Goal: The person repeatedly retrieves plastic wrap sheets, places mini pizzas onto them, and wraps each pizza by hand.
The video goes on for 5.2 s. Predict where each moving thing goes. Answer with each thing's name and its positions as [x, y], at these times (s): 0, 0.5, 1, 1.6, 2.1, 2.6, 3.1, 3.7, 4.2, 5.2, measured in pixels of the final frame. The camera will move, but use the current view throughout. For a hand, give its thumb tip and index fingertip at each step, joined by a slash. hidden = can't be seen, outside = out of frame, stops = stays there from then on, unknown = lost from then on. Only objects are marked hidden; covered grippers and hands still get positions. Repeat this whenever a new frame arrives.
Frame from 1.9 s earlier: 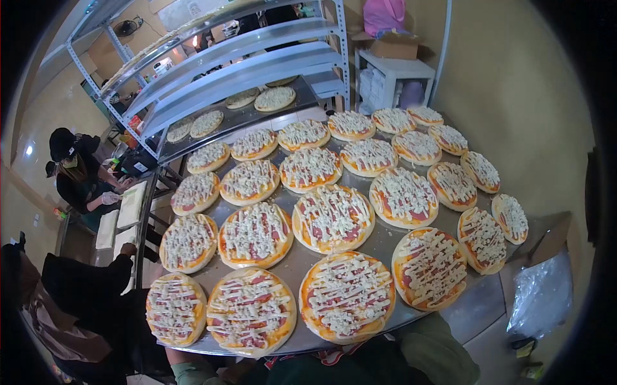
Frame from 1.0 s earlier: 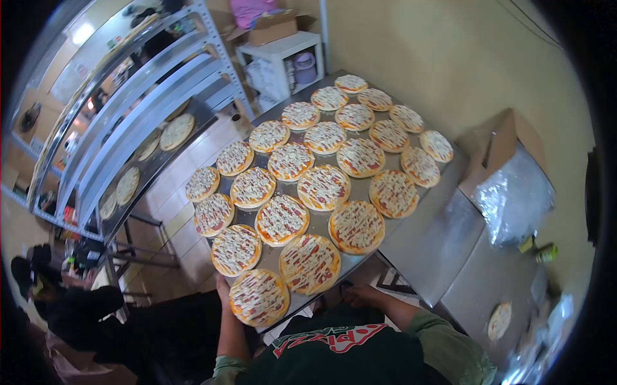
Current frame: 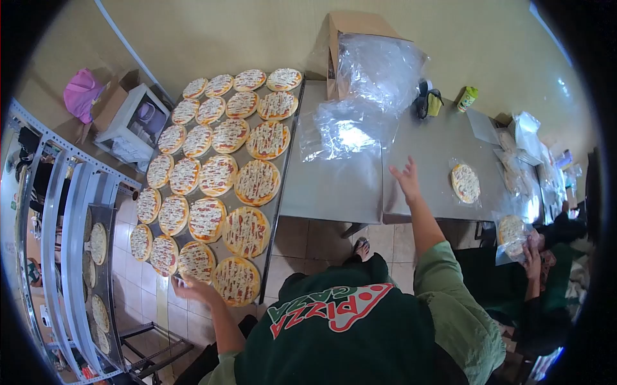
pile of clear plastic sheets: [352, 120] [350, 133] [376, 122] [373, 115] stops
clear plastic wrap sheet: hidden hidden hidden [291, 129] [317, 163] [354, 151] [344, 172] [367, 167] [372, 181] [382, 190]
left hand: [186, 274]/[175, 276] [344, 170]/[335, 147] [351, 141]/[349, 134] [273, 109]/[282, 106] [296, 148]/[307, 143] [360, 153]/[349, 145] [344, 155]/[335, 145] [351, 152]/[354, 161] [335, 161]/[337, 171] [366, 202]/[364, 178]
right hand: [389, 168]/[407, 159] [368, 154]/[370, 157] [399, 131]/[406, 124] [351, 136]/[352, 121] [348, 170]/[350, 135] [375, 167]/[367, 159] [359, 162]/[355, 159] [388, 176]/[388, 171] [416, 179]/[416, 179] [406, 192]/[407, 176]

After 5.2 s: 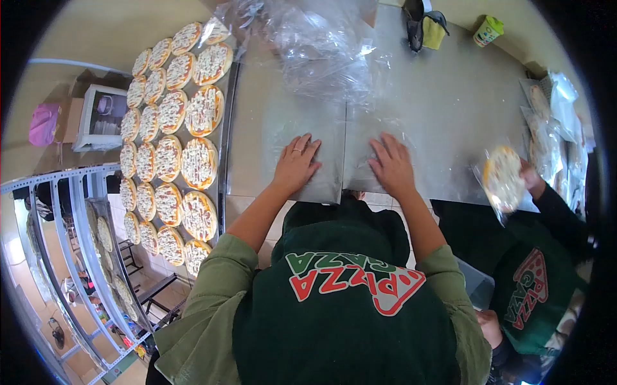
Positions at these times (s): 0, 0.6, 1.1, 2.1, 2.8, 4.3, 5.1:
mini pizza with cheese: [199, 163] [199, 163] [188, 159] [343, 154] [348, 156] [347, 156] [474, 150]
clear plastic wrap sheet: [345, 154] [329, 151] [329, 151] [326, 164] [349, 160] [346, 158] [473, 152]
left hand: [321, 173]/[318, 140] [204, 189]/[209, 184] [169, 185]/[179, 159] [288, 139]/[281, 132] [333, 164]/[324, 136] [325, 152]/[321, 134] [311, 75]/[309, 74]
right hand: [373, 163]/[376, 140] [387, 170]/[388, 148] [387, 166]/[389, 145] [350, 177]/[355, 159] [362, 183]/[360, 185] [372, 152]/[381, 148] [466, 123]/[480, 115]

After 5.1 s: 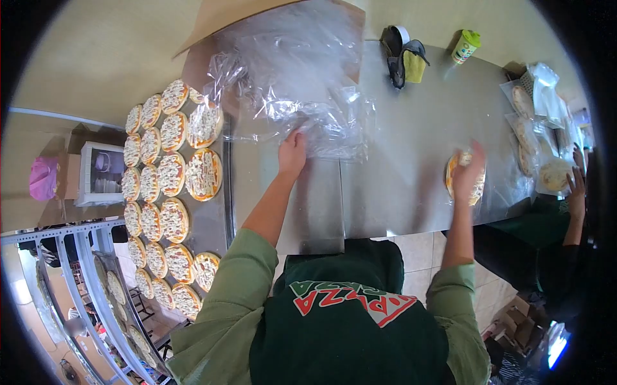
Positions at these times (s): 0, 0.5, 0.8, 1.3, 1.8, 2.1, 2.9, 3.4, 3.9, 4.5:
pile of clear plastic sheets: [308, 114] [283, 116] stops
clear plastic wrap sheet: hidden [254, 153] [261, 179] [296, 198] [294, 203] [289, 204] [338, 207] [376, 200] [352, 211] [340, 206]
left hand: [302, 134]/[300, 131] [214, 174]/[226, 163] [212, 201]/[226, 189] [293, 208]/[285, 202] [269, 209]/[267, 209] [271, 213]/[275, 217] [269, 207]/[276, 214] [346, 232]/[342, 198] [312, 227]/[293, 194] [167, 201]/[186, 171]
right hand: [454, 156]/[468, 146] [306, 141]/[313, 127] [294, 162]/[289, 138] [311, 196]/[290, 199] [312, 205]/[311, 195] [293, 215]/[294, 207] [399, 190]/[402, 186] [422, 192]/[426, 181] [385, 215]/[387, 193] [386, 212]/[389, 193]

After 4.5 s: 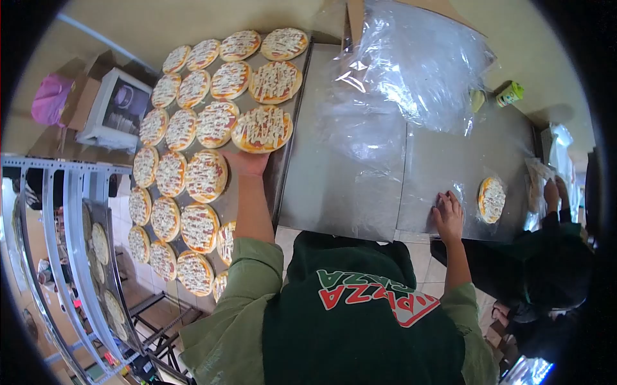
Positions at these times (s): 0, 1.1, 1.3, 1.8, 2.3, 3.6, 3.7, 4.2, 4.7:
mini pizza with cheese: [261, 129] [422, 206] [422, 206] [422, 206] [422, 206] [422, 206] [422, 206] [426, 210] [434, 204]
clear plastic wrap sheet: [395, 197] [399, 206] [391, 208] [412, 208] [430, 214] [436, 202] [438, 199] [424, 211] [433, 205]
left hand: [214, 149]/[247, 122] [383, 192]/[375, 172] [370, 192]/[363, 166] [378, 202]/[366, 186] [433, 213]/[429, 191] [465, 166]/[466, 163] [467, 152]/[472, 148] [432, 208]/[443, 188] [432, 192]/[425, 186]
right hand: [437, 211]/[443, 194] [386, 236]/[391, 225] [383, 227]/[389, 217] [461, 225]/[474, 216] [468, 224]/[472, 222] [477, 227]/[477, 226] [472, 228]/[474, 227] [423, 236]/[427, 232] [457, 205]/[451, 196]

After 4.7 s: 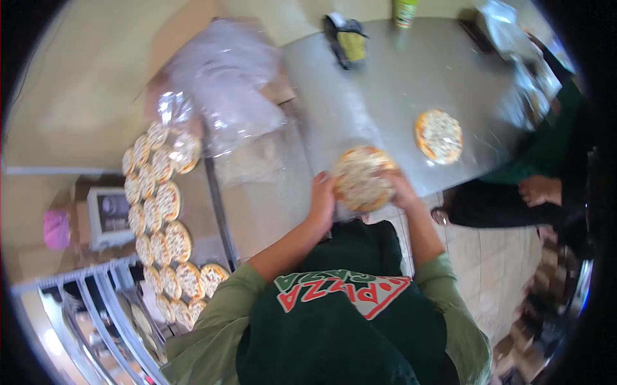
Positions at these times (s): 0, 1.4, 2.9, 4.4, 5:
mini pizza with cheese: [364, 179] [438, 129] stops
clear plastic wrap sheet: [364, 181] [437, 132] stops
clear plastic wrap sheet: hidden [239, 183] [321, 185] [347, 184] [347, 184]
left hand: [332, 177]/[332, 171] [165, 204]/[173, 201] [227, 207]/[236, 216] [233, 303]/[237, 299] [201, 304]/[198, 278]
right hand: [379, 171]/[375, 163] [254, 147]/[257, 129] [343, 166]/[340, 172] [356, 183]/[348, 165] [359, 179]/[351, 163]

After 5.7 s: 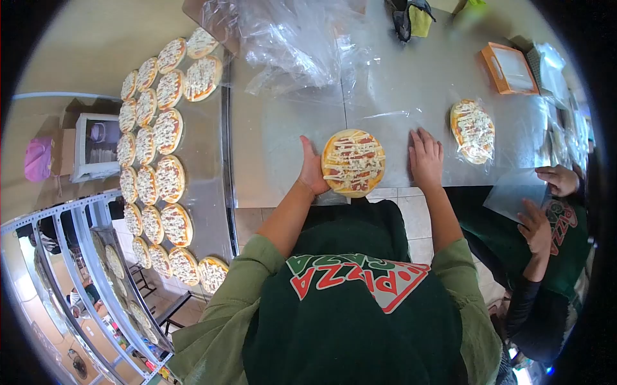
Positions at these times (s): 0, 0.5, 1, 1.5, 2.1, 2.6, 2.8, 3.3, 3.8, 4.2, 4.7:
mini pizza with cheese: [353, 163] [354, 160] [359, 160] [358, 161] [356, 160] [348, 161] [380, 153] [469, 127] stops
pile of clear plastic sheets: [294, 56] [294, 56] [294, 56] [294, 56] [294, 56] [294, 56] [294, 56] [303, 52] [308, 60] [328, 53] [307, 56]
clear plastic wrap sheet: [362, 154] [347, 158] [361, 158] [357, 163] [360, 161] [343, 163] [372, 155] [468, 131] stops
clear plastic wrap sheet: hidden hidden hidden hidden hidden hidden hidden hidden hidden [218, 125] [229, 146]
left hand: [300, 137]/[347, 145] [282, 148]/[271, 141] [353, 179]/[348, 146] [362, 188]/[360, 143] [360, 168]/[374, 148] [320, 159]/[317, 151] [347, 142]/[340, 130] [309, 92]/[301, 89] [283, 84]/[286, 80] [197, 149]/[206, 142] [206, 178]/[220, 169]
right hand: [412, 149]/[415, 132] [291, 210]/[292, 200] [379, 184]/[382, 183] [422, 155]/[429, 158] [351, 202]/[348, 190] [366, 156]/[369, 145] [403, 148]/[396, 137] [482, 126]/[496, 123] [313, 109]/[315, 98] [310, 103]/[314, 87] [262, 172]/[248, 160]

